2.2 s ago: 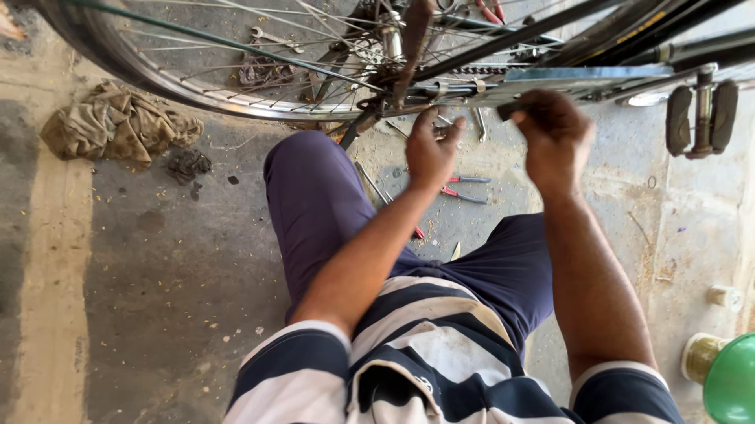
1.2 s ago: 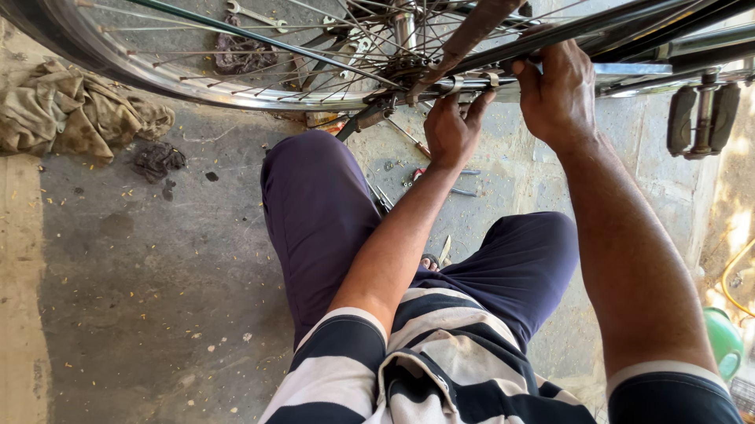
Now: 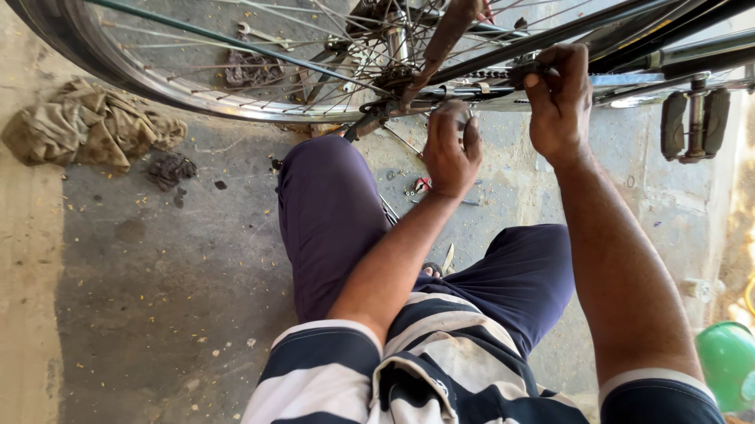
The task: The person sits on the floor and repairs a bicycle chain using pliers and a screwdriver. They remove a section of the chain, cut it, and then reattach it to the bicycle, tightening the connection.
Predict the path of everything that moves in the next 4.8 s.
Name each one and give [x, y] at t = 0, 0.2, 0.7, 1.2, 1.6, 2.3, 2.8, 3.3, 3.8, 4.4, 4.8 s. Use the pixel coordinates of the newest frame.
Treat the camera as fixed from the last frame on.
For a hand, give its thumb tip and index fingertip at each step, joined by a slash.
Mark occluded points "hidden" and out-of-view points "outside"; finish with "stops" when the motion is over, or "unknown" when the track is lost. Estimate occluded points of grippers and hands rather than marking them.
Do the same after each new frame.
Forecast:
small black clamp piece: [521, 74] [526, 74] [529, 71] [531, 69] [530, 71] [510, 78] [498, 91] [496, 82] [478, 109] [456, 112] [444, 114]
left hand: [473, 113]/[463, 101] [469, 97]/[482, 93] [496, 88]/[503, 69] [503, 79]/[501, 73] [505, 74]/[500, 67] [449, 118]/[432, 104] [458, 99]/[445, 126] [460, 96]/[454, 121] [462, 93]/[453, 98] [446, 97]/[453, 92] [453, 116]/[453, 96]
right hand: [534, 71]/[546, 64] [536, 73]/[548, 65] [540, 68]/[553, 56] [541, 67]/[555, 53] [539, 71]/[552, 58] [516, 78]/[529, 66] [504, 86]/[516, 77] [503, 76]/[513, 67] [486, 115]/[486, 112] [454, 116]/[450, 107] [458, 109]/[457, 113]

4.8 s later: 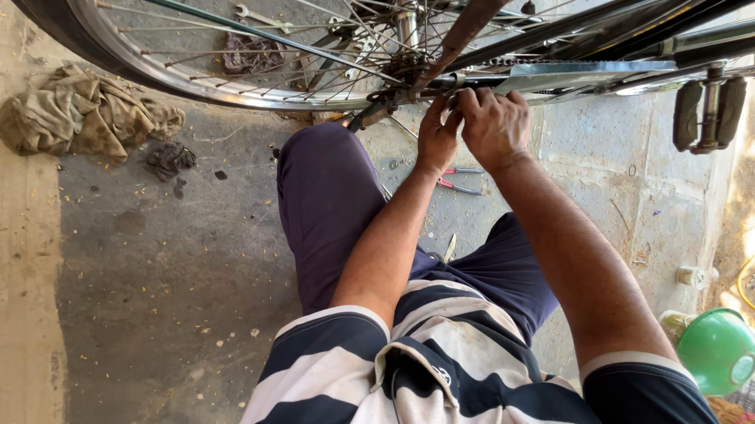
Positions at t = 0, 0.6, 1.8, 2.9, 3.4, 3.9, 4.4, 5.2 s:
small black clamp piece: [453, 102] [457, 97] [465, 90] [470, 89] [482, 78] [486, 76] [503, 76] [509, 70]
dark green chain guard: [596, 72] [602, 70] [621, 71] [620, 72] [619, 71] stops
left hand: [462, 105]/[462, 84] [465, 93]/[466, 88] [475, 82]/[466, 89] [477, 85]/[459, 88] [474, 86]/[461, 94] [482, 107]/[470, 85] [484, 112]/[469, 89] [491, 94]/[459, 88]
right hand: [468, 98]/[467, 102] [491, 90]/[518, 56] [502, 107]/[497, 58] [494, 117]/[487, 81] [490, 121]/[486, 80] [493, 120]/[484, 76] [507, 91]/[504, 62] [506, 87]/[506, 69]

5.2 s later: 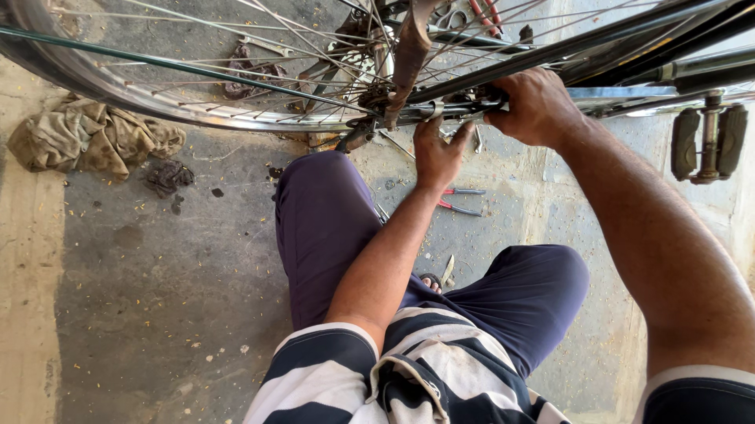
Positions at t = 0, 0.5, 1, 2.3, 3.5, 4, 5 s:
dark green chain guard: [613, 95] [614, 97] [615, 96] [627, 89] hidden hidden [571, 100]
left hand: [476, 121]/[446, 113] [476, 117]/[452, 119] [473, 117]/[467, 117] [476, 116]/[473, 98] [486, 113]/[485, 119] [496, 109]/[496, 101] [487, 109]/[490, 99]
right hand: [487, 115]/[488, 96] [492, 116]/[487, 95] [485, 116]/[487, 95] [492, 114]/[493, 91] [495, 150]/[505, 142] [435, 206]/[432, 206] [426, 203]/[424, 199]

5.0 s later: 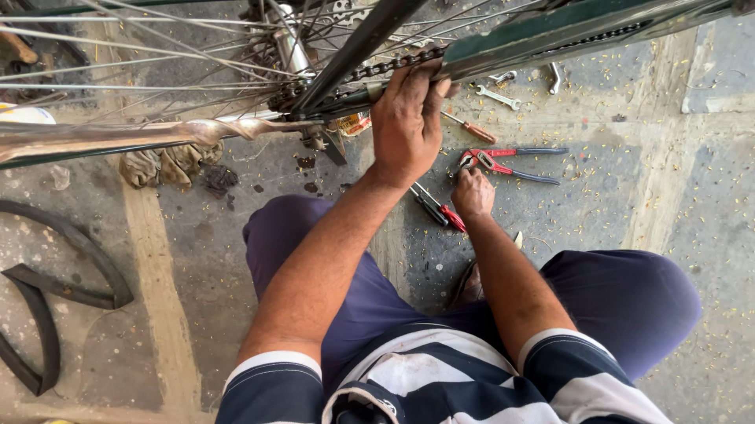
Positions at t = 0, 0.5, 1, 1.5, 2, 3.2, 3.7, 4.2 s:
dark green chain guard: [590, 29] [599, 25] [609, 21] [620, 17] [657, 33] [635, 43] [640, 42] [641, 44]
small metal bolt: hidden hidden [458, 170] [452, 182] [451, 119] [470, 115] [462, 113] [454, 112]
right hand: [462, 179]/[461, 174] [461, 178]/[467, 172] [455, 164]/[456, 162] [435, 173]/[443, 170] [474, 137]/[468, 118] [487, 132]/[484, 114] [469, 115]/[477, 107] [463, 107]/[463, 102]

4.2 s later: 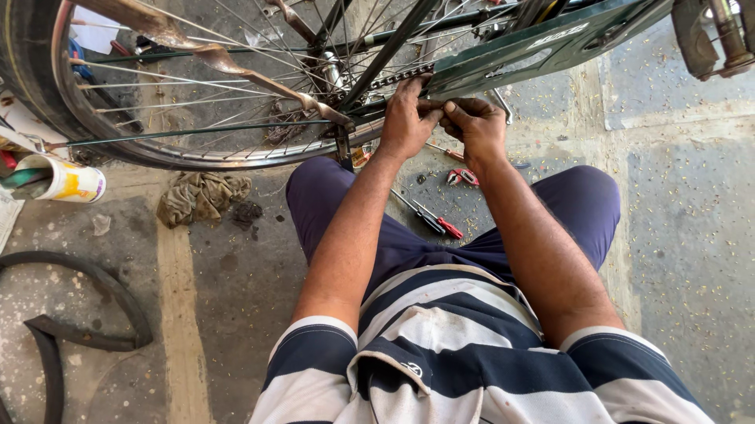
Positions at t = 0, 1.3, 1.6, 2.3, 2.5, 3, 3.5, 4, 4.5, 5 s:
dark green chain guard: [543, 48] [539, 47] [540, 48] [542, 46] [540, 48] [542, 47] [549, 43] [520, 39] [512, 23] [523, 21]
small metal bolt: [442, 107] [442, 104] [444, 104] [435, 94] [430, 94] [432, 93] hidden hidden hidden hidden
left hand: [441, 110]/[431, 75] [442, 107]/[433, 76] [435, 94]/[432, 76] [427, 89]/[430, 75] [427, 90]/[431, 77] [428, 90]/[430, 79] [432, 100]/[427, 77] [433, 89]/[422, 81] stops
right hand: [448, 102]/[447, 100] [451, 103]/[455, 96] [453, 104]/[460, 98] [437, 95]/[443, 87] [433, 91]/[441, 87] [433, 89]/[438, 84] [440, 87]/[436, 85] [465, 96]/[467, 88] [414, 43]/[409, 37] [441, 51]/[446, 49]

